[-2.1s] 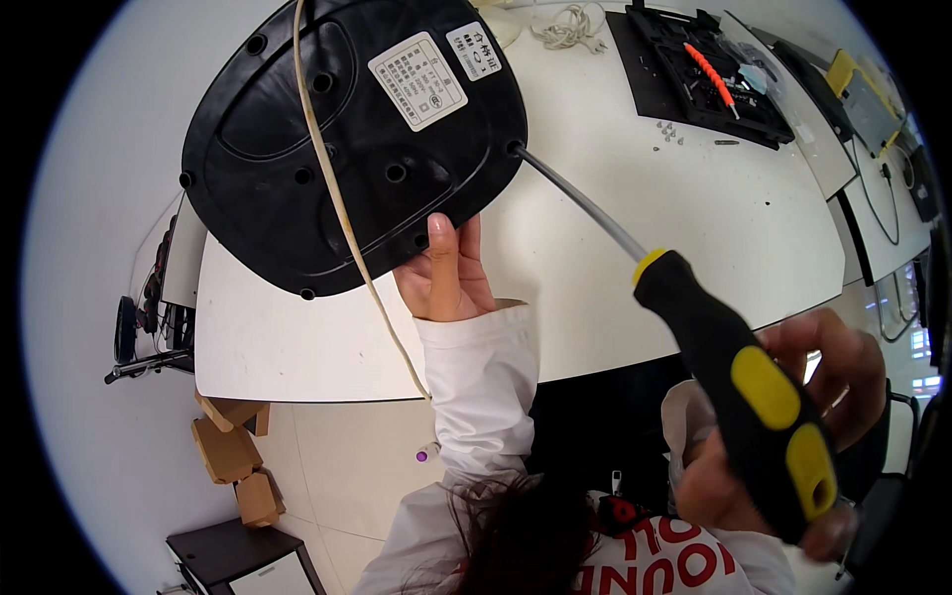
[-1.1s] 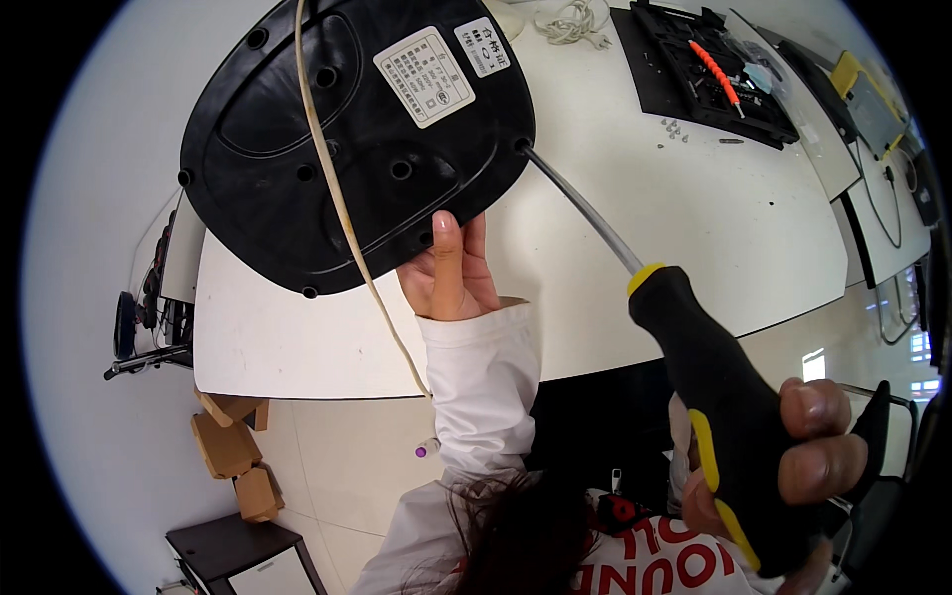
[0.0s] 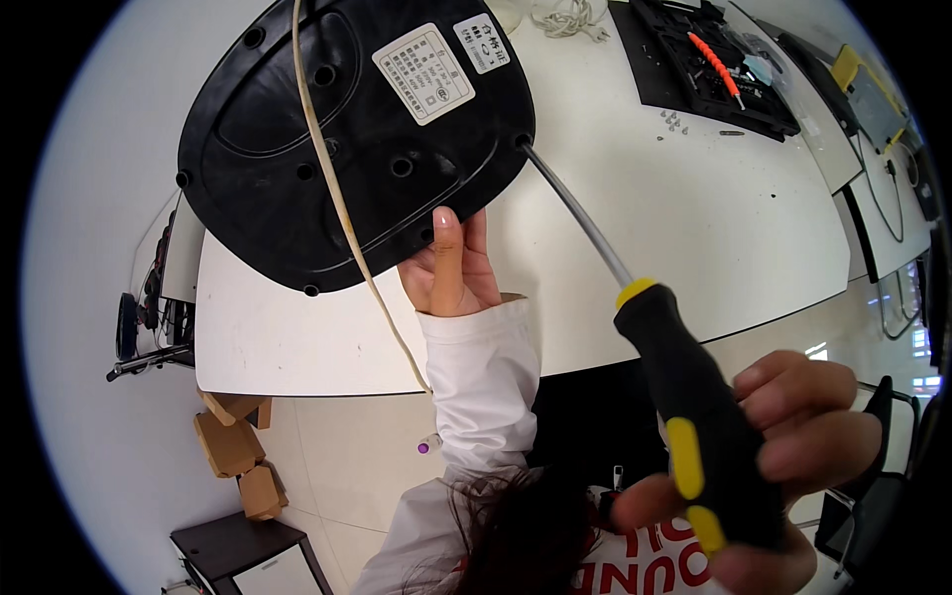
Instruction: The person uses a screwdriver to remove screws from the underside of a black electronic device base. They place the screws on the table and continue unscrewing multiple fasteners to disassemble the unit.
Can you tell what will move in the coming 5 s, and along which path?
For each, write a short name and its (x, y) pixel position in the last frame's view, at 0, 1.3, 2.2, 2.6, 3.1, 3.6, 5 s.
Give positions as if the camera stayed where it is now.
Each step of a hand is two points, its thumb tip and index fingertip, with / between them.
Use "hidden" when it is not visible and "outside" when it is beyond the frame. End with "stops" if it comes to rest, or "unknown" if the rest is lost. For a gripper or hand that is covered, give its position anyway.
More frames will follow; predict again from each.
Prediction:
black appliance base with cord: hidden (358, 141) (397, 184) (408, 201) (423, 208) stops
black and yellow screwdriver: (666, 348) (709, 399) (770, 193) (769, 189) (795, 221) (791, 223) (776, 273)
small silver screw: hidden (524, 160) (665, 136) (658, 139) (658, 139) hidden hidden
right hand: (632, 512)/outside (681, 524)/(786, 562) (806, 213)/(820, 209) (800, 210)/(817, 200) (830, 252)/(839, 236) (824, 255)/(831, 240) (831, 285)/(825, 249)

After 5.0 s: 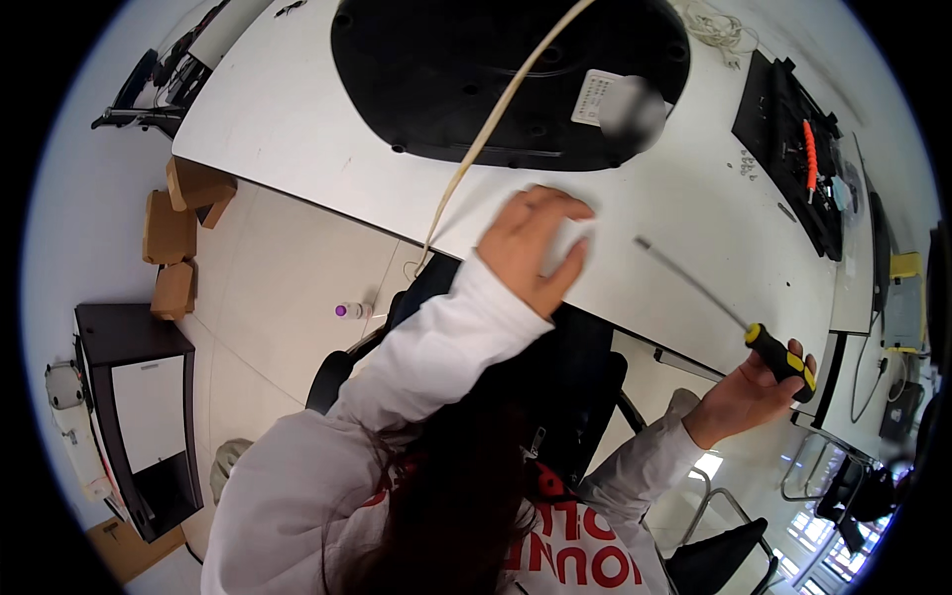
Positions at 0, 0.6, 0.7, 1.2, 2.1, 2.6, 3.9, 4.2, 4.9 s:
black appliance base with cord: (509, 71) (528, 76) (532, 76) outside outside outside outside outside outside
black and yellow screwdriver: (759, 341) (706, 308) (705, 300) (758, 322) (633, 269) (629, 247) (595, 254) (610, 239) (636, 241)
left hand: (575, 241)/(582, 211) (435, 149)/(394, 111) (442, 132)/(405, 105) (425, 1)/(411, 12) (420, 5)/(408, 15) (420, 5)/(412, 24) (414, 5)/(409, 18) (415, 15)/(407, 26) (423, 10)/(419, 22)
right hand: (800, 384)/(808, 356) (778, 332)/(773, 292) (772, 335)/(775, 299) (780, 448)/(832, 416) (539, 410)/(720, 434) (564, 442)/(693, 504) (495, 464)/(586, 519) (515, 396)/(645, 499) (507, 478)/(651, 556)

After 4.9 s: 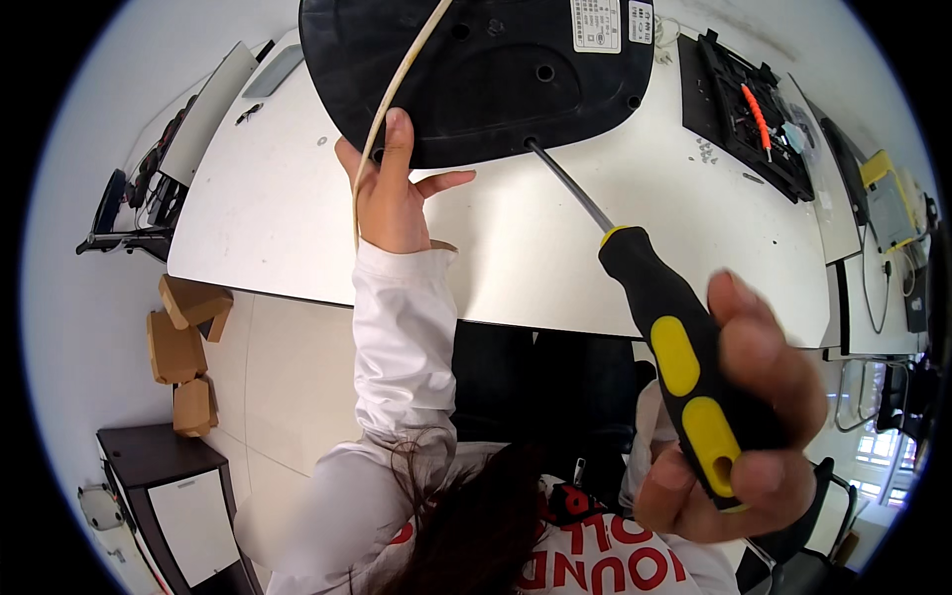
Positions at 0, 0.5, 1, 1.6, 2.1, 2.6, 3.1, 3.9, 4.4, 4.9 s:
black and yellow screwdriver: (646, 281) (649, 279) (626, 291) (641, 294) (641, 285) (668, 280) (668, 277) (655, 282) (676, 281) (671, 281)
right hand: (598, 484)/(724, 478) (610, 461)/(759, 444) (621, 479)/(705, 489) (614, 476)/(686, 555) (590, 435)/(697, 463) (646, 400)/(784, 418) (660, 397)/(830, 421) (666, 403)/(826, 445) (677, 413)/(838, 457) (674, 419)/(832, 457)

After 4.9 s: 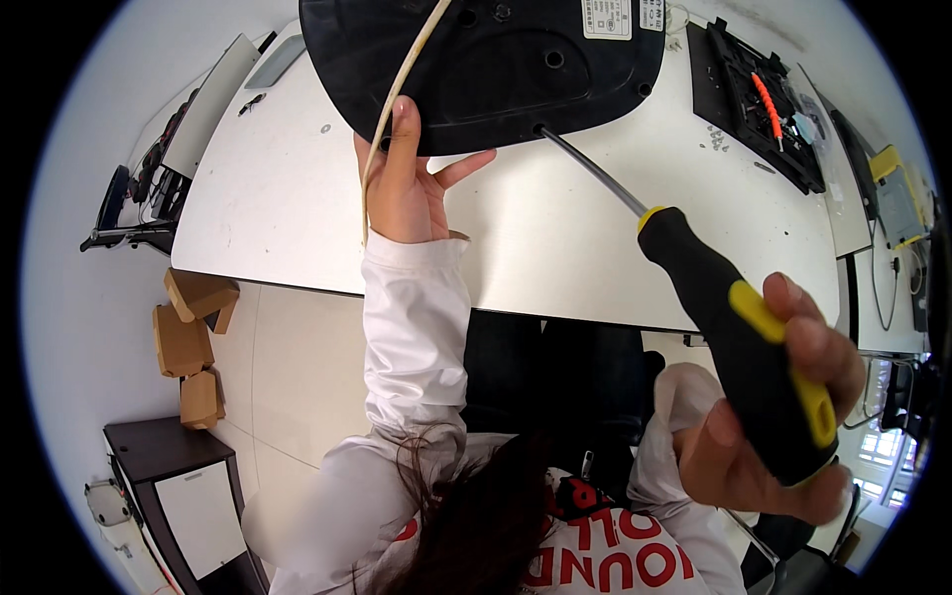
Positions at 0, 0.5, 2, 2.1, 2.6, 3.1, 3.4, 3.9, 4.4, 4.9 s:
black and yellow screwdriver: (690, 265) (701, 267) (700, 305) (701, 298) (688, 278) (648, 298) (659, 294) (643, 292) (645, 291) (660, 281)
right hand: (690, 412)/(855, 454) (695, 413)/(857, 454) (693, 435)/(833, 441) (696, 418)/(837, 428) (683, 376)/(800, 390) (615, 404)/(676, 471) (636, 384)/(692, 482) (602, 424)/(695, 475) (624, 447)/(729, 514) (647, 402)/(763, 450)

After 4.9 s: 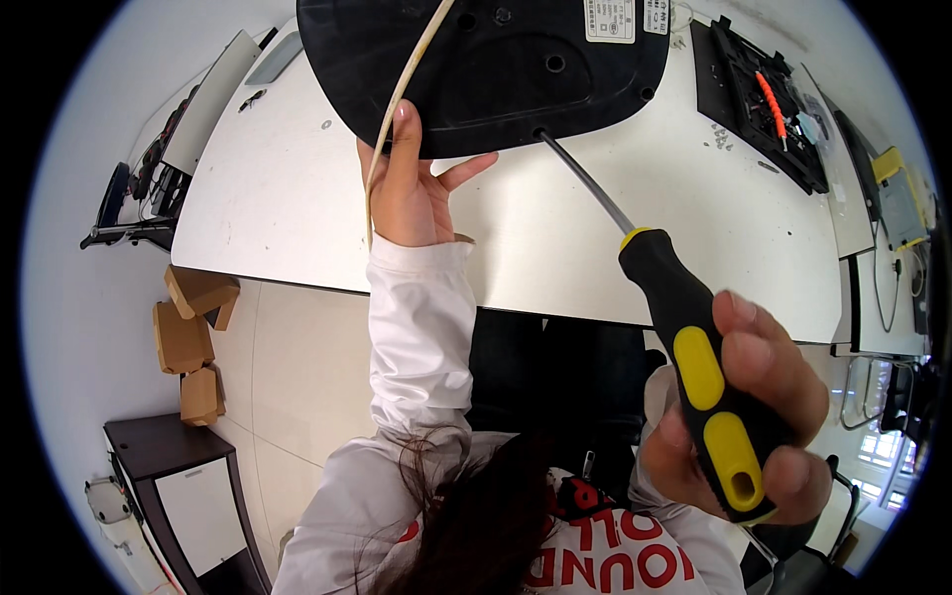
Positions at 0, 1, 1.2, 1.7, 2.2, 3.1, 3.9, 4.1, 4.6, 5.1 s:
black appliance base with cord: (485, 58) (481, 60) (482, 60) (480, 63) (482, 63) (481, 63) (506, 65) (503, 47) (486, 19) (484, 21)
black and yellow screwdriver: (665, 284) (666, 295) (653, 297) (653, 297) (622, 304) (629, 304) (674, 284) (718, 235) (680, 192) (636, 224)
left hand: (409, 104)/(406, 96) (406, 109)/(402, 98) (408, 109)/(404, 98) (407, 112)/(404, 102) (400, 115)/(414, 104) (407, 112)/(408, 108) (415, 108)/(413, 98) (405, 80)/(412, 89) (394, 65)/(412, 48) (393, 70)/(415, 55)
right hand: (650, 405)/(767, 456) (640, 401)/(760, 447) (622, 401)/(713, 464) (626, 483)/(737, 522) (567, 446)/(617, 533) (580, 443)/(671, 468) (681, 468)/(789, 420) (853, 433)/(868, 260) unknown

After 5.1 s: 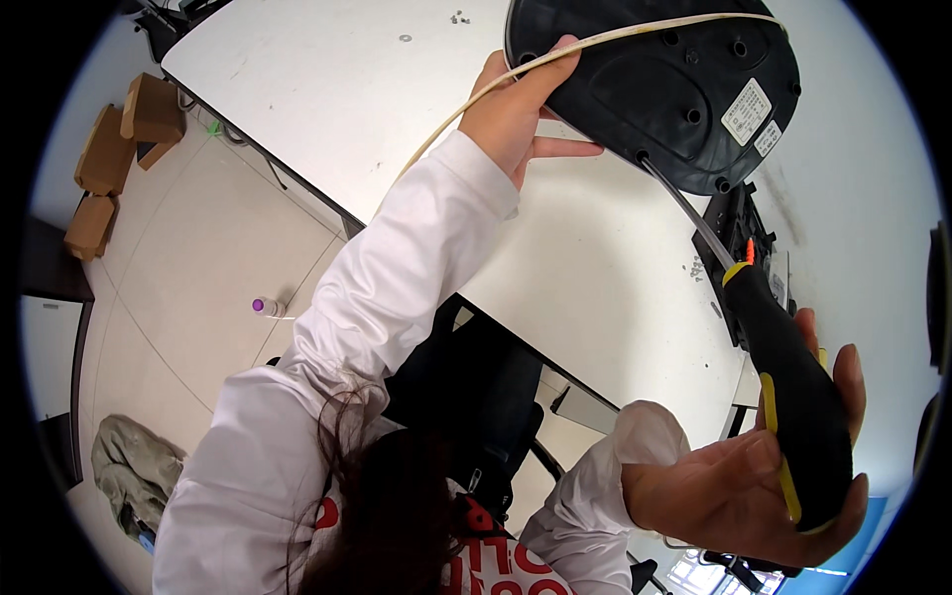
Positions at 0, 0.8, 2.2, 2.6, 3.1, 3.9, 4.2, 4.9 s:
black and yellow screwdriver: (760, 312) (795, 294) (769, 297) (768, 298) (765, 303) (765, 306) (754, 307) (753, 307)
left hand: (565, 50)/(572, 51) (576, 48)/(566, 66) (550, 50)/(559, 46) (549, 49)/(562, 44) (563, 50)/(556, 53) stops

